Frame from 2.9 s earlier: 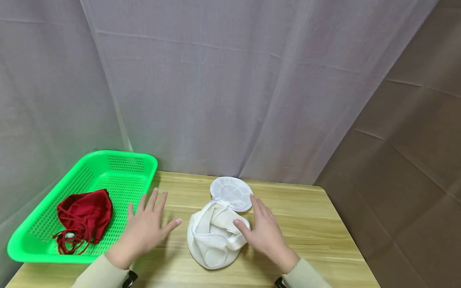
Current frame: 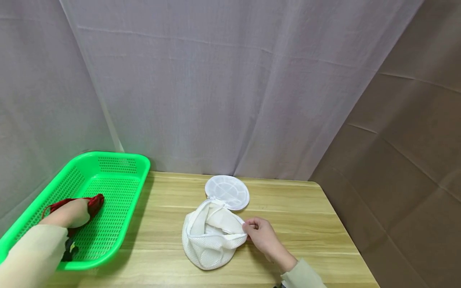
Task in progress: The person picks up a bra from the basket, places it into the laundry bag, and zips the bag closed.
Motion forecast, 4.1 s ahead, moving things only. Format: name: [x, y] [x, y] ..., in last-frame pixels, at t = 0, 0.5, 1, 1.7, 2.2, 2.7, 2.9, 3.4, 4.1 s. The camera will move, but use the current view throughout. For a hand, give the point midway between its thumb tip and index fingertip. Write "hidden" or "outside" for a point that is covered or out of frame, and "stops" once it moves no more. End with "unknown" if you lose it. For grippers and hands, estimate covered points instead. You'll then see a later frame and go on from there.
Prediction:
red bra: hidden hidden [101, 212] [110, 205] [114, 201] [115, 197] [114, 195] [122, 180] hidden

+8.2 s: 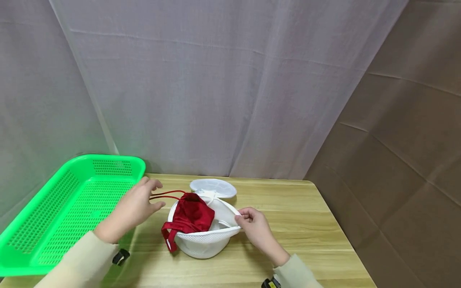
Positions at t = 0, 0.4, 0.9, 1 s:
left hand: [171, 196] [168, 195] [156, 198] unknown

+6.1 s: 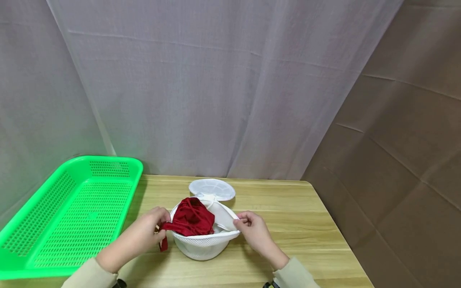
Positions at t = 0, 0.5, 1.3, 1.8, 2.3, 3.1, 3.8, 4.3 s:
red bra: [192, 218] [192, 215] [196, 210] [201, 223] [206, 228] [199, 219] stops
white mesh laundry bag with lid: [204, 234] [203, 233] [202, 234] [204, 237] [204, 237] [203, 234] [202, 233] [204, 223]
left hand: [176, 226] [177, 218] [198, 195] [206, 217] [209, 227] [197, 206] [190, 204] [179, 199]
right hand: [242, 219] [241, 220] [237, 219] [236, 220] [236, 221] [237, 220] [239, 218] [249, 204]

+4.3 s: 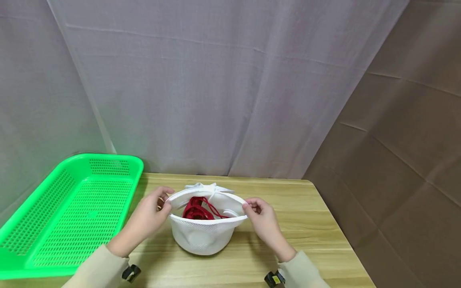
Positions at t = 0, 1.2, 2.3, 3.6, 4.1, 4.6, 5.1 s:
white mesh laundry bag with lid: [205, 223] [204, 231] [204, 233] stops
left hand: [180, 199] [186, 188] [194, 188] [194, 179] [192, 186] stops
right hand: [251, 204] [248, 212] [247, 216] stops

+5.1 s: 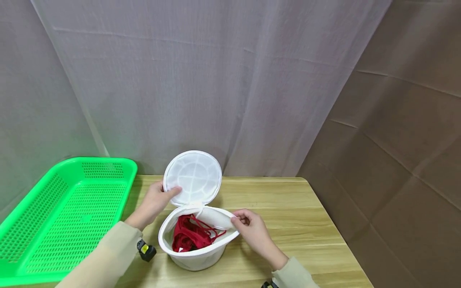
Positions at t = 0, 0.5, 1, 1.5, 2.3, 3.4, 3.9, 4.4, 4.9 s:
white mesh laundry bag with lid: [197, 235] [196, 235] [196, 234] [198, 234] [198, 233] [197, 238] [197, 241] [196, 243] [197, 247]
left hand: [188, 186] [193, 193] [192, 209] [191, 219] [189, 204] [188, 214] [202, 208] [204, 209] [208, 215]
right hand: [239, 217] [239, 216] [239, 216] [241, 216] [240, 213] [238, 214] [232, 216] [229, 214] [220, 213]

